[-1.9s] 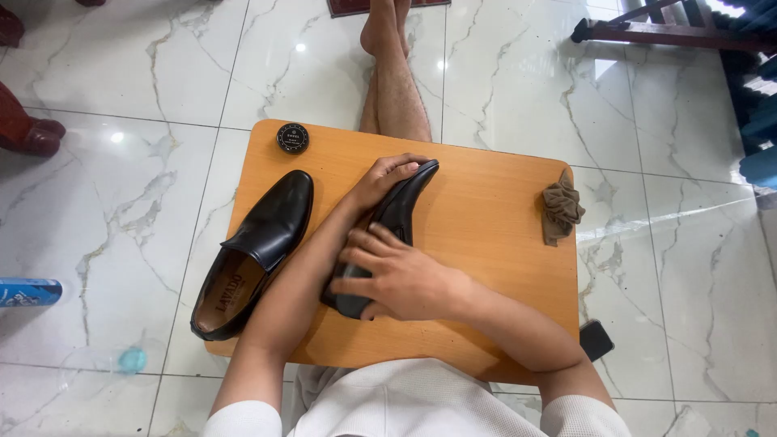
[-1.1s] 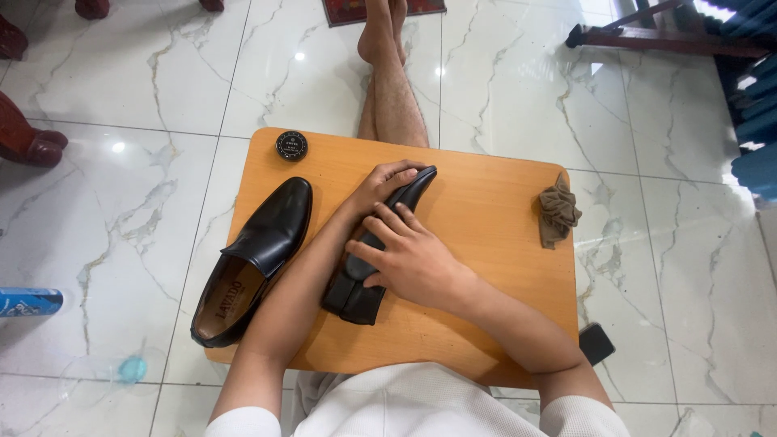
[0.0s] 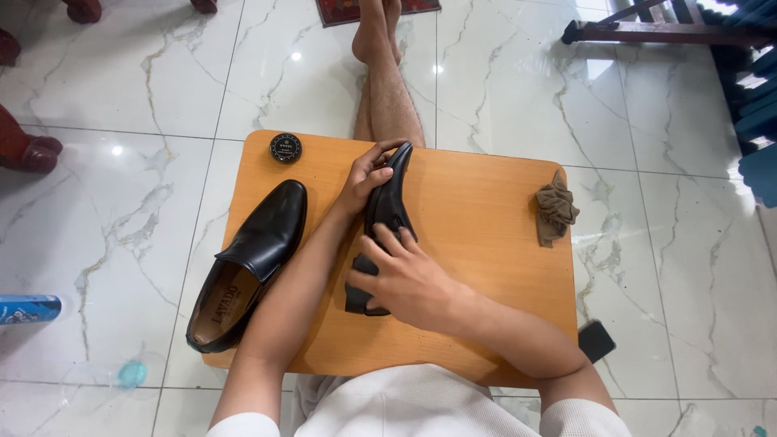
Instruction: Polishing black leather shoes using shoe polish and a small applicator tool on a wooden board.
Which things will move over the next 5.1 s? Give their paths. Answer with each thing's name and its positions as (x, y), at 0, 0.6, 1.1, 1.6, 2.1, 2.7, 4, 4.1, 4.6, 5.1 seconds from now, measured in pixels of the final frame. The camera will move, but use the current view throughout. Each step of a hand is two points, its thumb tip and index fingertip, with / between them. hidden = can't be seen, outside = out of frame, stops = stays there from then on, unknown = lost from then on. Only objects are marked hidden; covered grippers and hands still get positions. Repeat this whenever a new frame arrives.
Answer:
small round black polish brush: (364, 277) (364, 298) (379, 249) (383, 231) (375, 215) (412, 165) (420, 154) (412, 172) (416, 174) (402, 183)
left hand: (391, 171)/(404, 139) (393, 171)/(406, 143) (394, 172)/(406, 145) (395, 173)/(406, 146) (369, 158)/(382, 132) (367, 157)/(383, 157) (380, 164)/(392, 149) (379, 163)/(391, 150) (380, 168)/(392, 155) (376, 158)/(385, 143)
right hand: (371, 302)/(347, 271) (384, 323)/(350, 295) (387, 283)/(366, 244) (387, 257)/(376, 217) (368, 239)/(358, 195) (398, 184)/(416, 139) (413, 168)/(429, 136) (406, 187)/(414, 150) (412, 179)/(417, 159) (405, 194)/(407, 180)

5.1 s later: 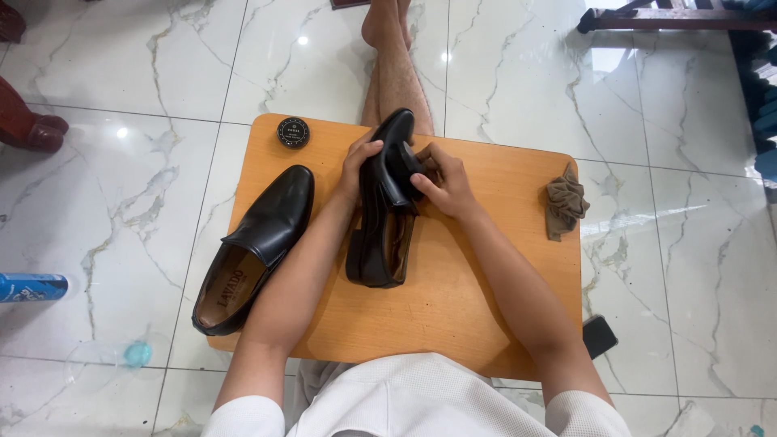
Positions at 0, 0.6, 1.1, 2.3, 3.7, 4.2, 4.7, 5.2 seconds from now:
black leather loafer: (386, 198) (387, 189) (390, 194) (393, 200) (393, 186) (387, 160) (411, 159) (397, 141)
small round black polish brush: (410, 168) (413, 149) (425, 140) (434, 130) (425, 144) (424, 147) (441, 137) (425, 177)
left hand: (385, 141)/(393, 125) (373, 126)/(387, 127) (393, 148)/(397, 126) (397, 159)/(407, 132) (381, 145)/(383, 120) (358, 118)/(341, 103) (420, 182)/(380, 102) (390, 163)/(380, 133)
right hand: (413, 179)/(415, 165) (416, 169)/(422, 132) (425, 161)/(435, 130) (437, 139)/(443, 111) (441, 148)/(434, 121) (422, 158)/(431, 124) (451, 136)/(441, 111) (415, 203)/(428, 144)

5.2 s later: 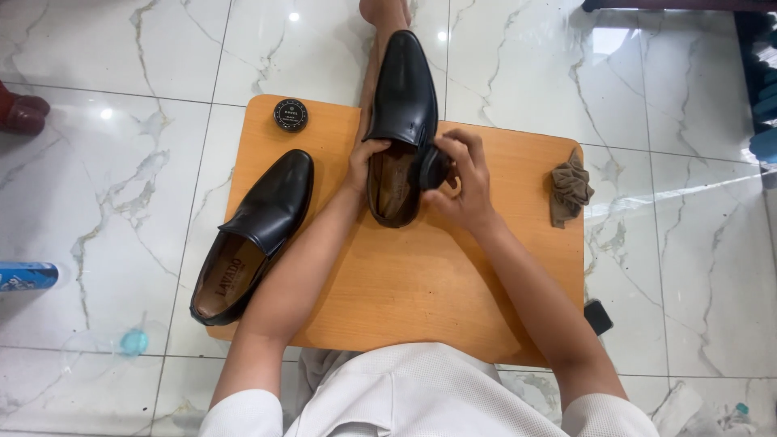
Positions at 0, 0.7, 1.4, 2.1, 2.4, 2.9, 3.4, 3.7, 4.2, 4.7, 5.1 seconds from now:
black leather loafer: (401, 129) (399, 131) (409, 137) (408, 147) stops
small round black polish brush: (431, 166) (425, 186) (444, 163) (450, 161) (450, 160) (436, 179) (465, 141) (462, 142) (433, 180) (465, 143) (465, 142)
left hand: (393, 152)/(383, 120) (386, 107)/(390, 97) (402, 143)/(399, 86) (392, 146)/(406, 94) (400, 159)/(416, 98) (401, 169)/(421, 102) (393, 147)/(412, 92) (398, 123)/(402, 96) (394, 127)/(415, 110) (404, 133)/(423, 110) (406, 131)/(416, 106)
right hand: (420, 193)/(434, 132) (408, 212)/(423, 157) (427, 188)/(451, 137) (428, 184)/(450, 132) (433, 181)/(456, 132) (421, 207)/(441, 146) (462, 159)/(474, 123) (452, 153)/(471, 132) (422, 204)/(439, 161) (454, 158)/(469, 137) (454, 157)/(467, 138)

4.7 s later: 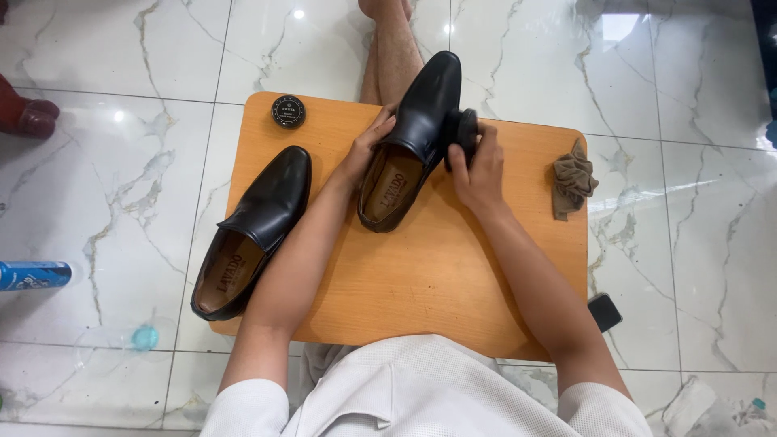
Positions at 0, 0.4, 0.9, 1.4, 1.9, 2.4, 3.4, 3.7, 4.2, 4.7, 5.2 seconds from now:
black leather loafer: (410, 141) (411, 141) (409, 140) (410, 153) (405, 163) (406, 168) (406, 175) (403, 179) (399, 186) (396, 192) (398, 193)
small round black polish brush: (463, 136) (463, 135) (445, 156) (464, 139) (451, 146) (457, 144) (457, 121) (458, 107) (466, 104) (473, 112) (476, 119)
left hand: (400, 127)/(419, 104) (402, 125)/(412, 100) (405, 122)/(418, 99) (399, 142)/(409, 124) (394, 158)/(406, 130) (399, 159)/(409, 137) (409, 163)/(420, 146) (404, 166)/(417, 139) (408, 164)/(421, 141) (409, 171)/(422, 155) (414, 174)/(418, 161)
right hand: (451, 151)/(466, 130) (451, 150)/(465, 131) (430, 177)/(452, 142) (451, 153)/(463, 141) (434, 167)/(464, 121) (443, 164)/(472, 117) (451, 142)/(471, 91) (456, 122)/(472, 87) (480, 122)/(476, 76) (488, 125)/(470, 82) (491, 122)/(474, 91)

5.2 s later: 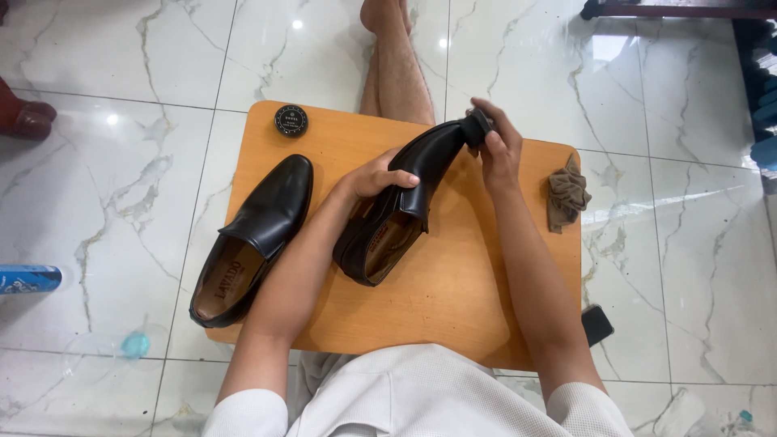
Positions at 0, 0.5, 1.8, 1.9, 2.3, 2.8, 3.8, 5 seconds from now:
black leather loafer: (399, 199) (400, 195) (398, 169) (398, 166) (395, 156) (394, 153) (390, 140) (380, 122)
small round black polish brush: (477, 129) (470, 125) (439, 147) (441, 135) (432, 146) (430, 148) (432, 150) (424, 157)
left hand: (416, 181)/(420, 168) (416, 174)/(421, 163) (399, 142)/(404, 130) (399, 138)/(403, 128) (386, 129)/(395, 127) (384, 126)/(395, 126) (375, 114)/(375, 100) (364, 101)/(360, 94)
right hand: (493, 133)/(476, 102) (490, 127)/(468, 111) (423, 174)/(440, 115) (433, 145)/(448, 112) (433, 164)/(437, 119) (438, 166)/(435, 124) (443, 165)/(434, 126) (417, 184)/(425, 127)

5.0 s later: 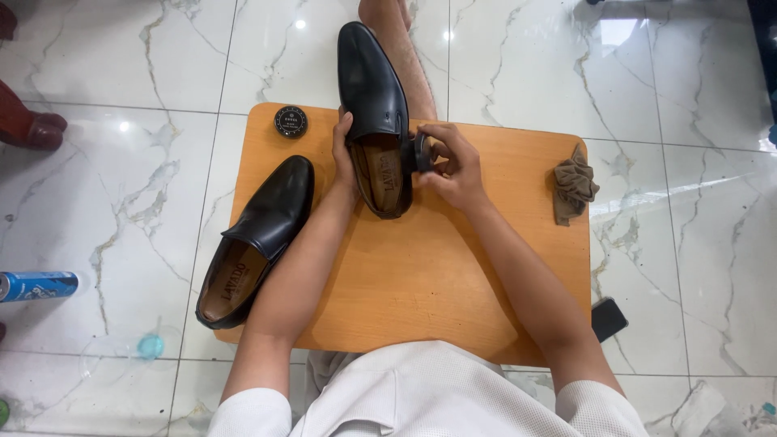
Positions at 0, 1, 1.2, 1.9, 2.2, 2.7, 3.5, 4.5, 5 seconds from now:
black leather loafer: (375, 120) (371, 120) (369, 117) (368, 115) (368, 117) (372, 116) (377, 118) (393, 130) (400, 142)
small round black polish brush: (419, 153) (416, 151) (414, 150) (414, 162) (415, 157) (423, 155) (434, 148) (440, 130) (442, 129)
left hand: (355, 99)/(355, 92) (340, 108)/(383, 109) (338, 105)/(382, 107) (338, 109)/(376, 105) (339, 110)/(375, 108) (342, 108)/(375, 101) (350, 92)/(347, 91) (385, 112)/(365, 95) (390, 120)/(387, 95)
right hand: (412, 180)/(419, 123) (412, 173)/(419, 124) (412, 174)/(418, 123) (420, 184)/(412, 131) (422, 171)/(416, 130) (433, 163)/(421, 127) (451, 155)/(431, 118) (457, 131)/(446, 109) (458, 129)/(453, 114)

